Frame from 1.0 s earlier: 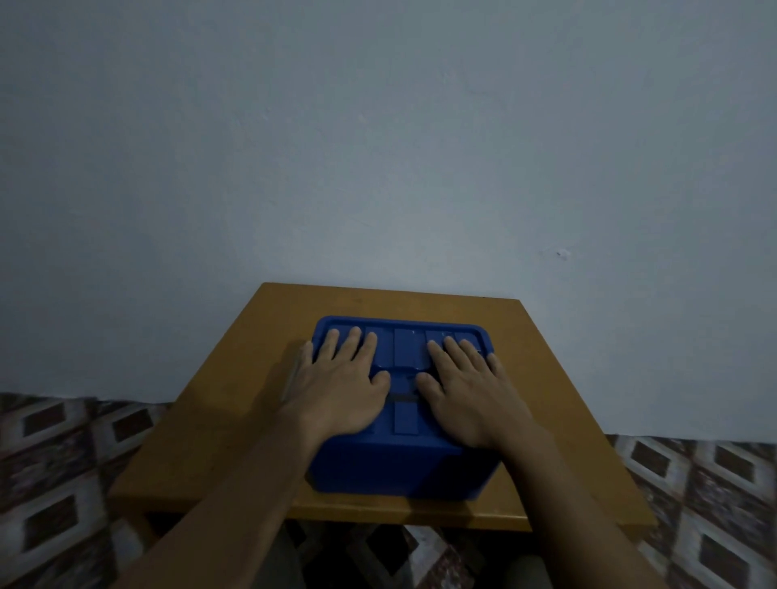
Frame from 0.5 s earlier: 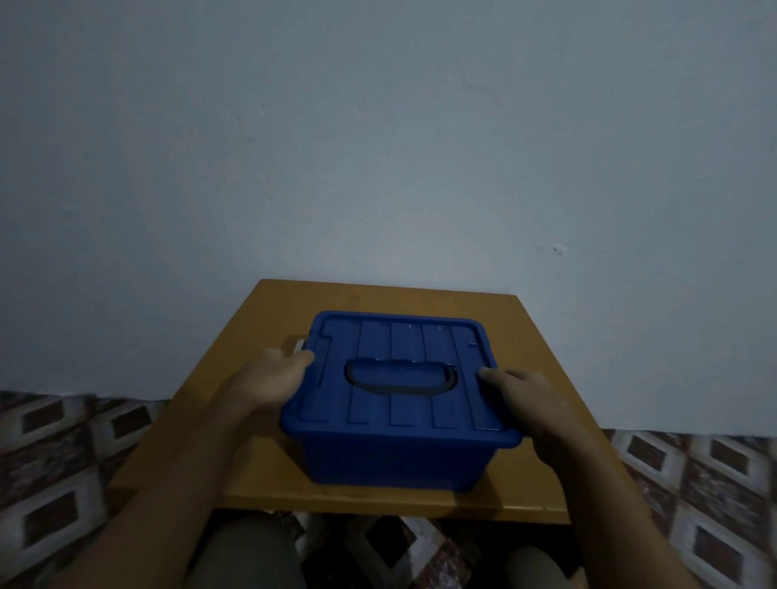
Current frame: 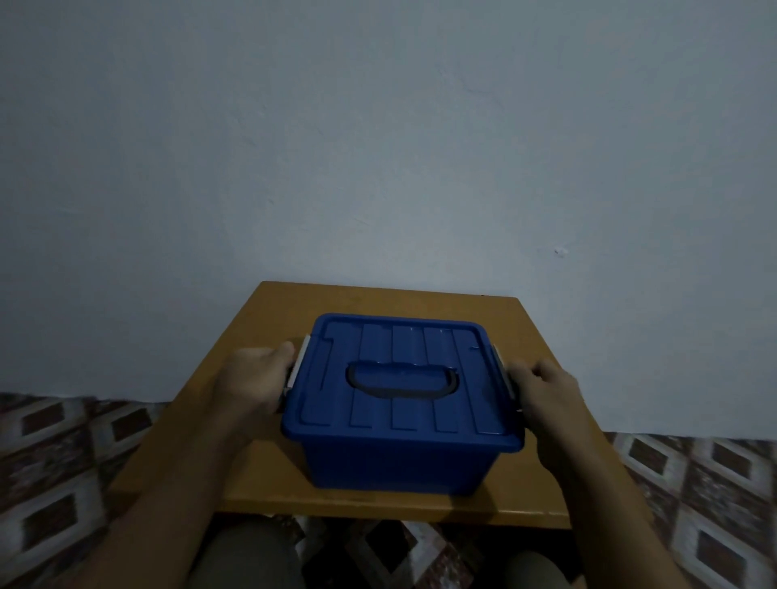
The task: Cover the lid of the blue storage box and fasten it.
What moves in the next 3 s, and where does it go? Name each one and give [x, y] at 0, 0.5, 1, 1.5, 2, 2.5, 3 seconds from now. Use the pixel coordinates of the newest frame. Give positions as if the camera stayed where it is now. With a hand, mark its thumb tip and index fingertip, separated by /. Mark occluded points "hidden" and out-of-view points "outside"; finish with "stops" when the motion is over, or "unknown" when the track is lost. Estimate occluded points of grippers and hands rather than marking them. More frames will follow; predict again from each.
blue storage box with lid: [402, 400] [402, 402] [403, 402] [401, 401] [400, 384] [396, 326] [396, 298]
left hand: [293, 349]/[291, 380] [324, 363]/[320, 377] [356, 361]/[337, 337] [387, 383]/[382, 358] [385, 373]/[379, 352] [382, 316]/[378, 304] [380, 287]/[376, 287]
right hand: [506, 361]/[510, 382] [484, 376]/[485, 396] [481, 372]/[480, 365] [427, 396]/[418, 381] [424, 384]/[421, 378] [421, 325]/[420, 335] [418, 292]/[423, 306]

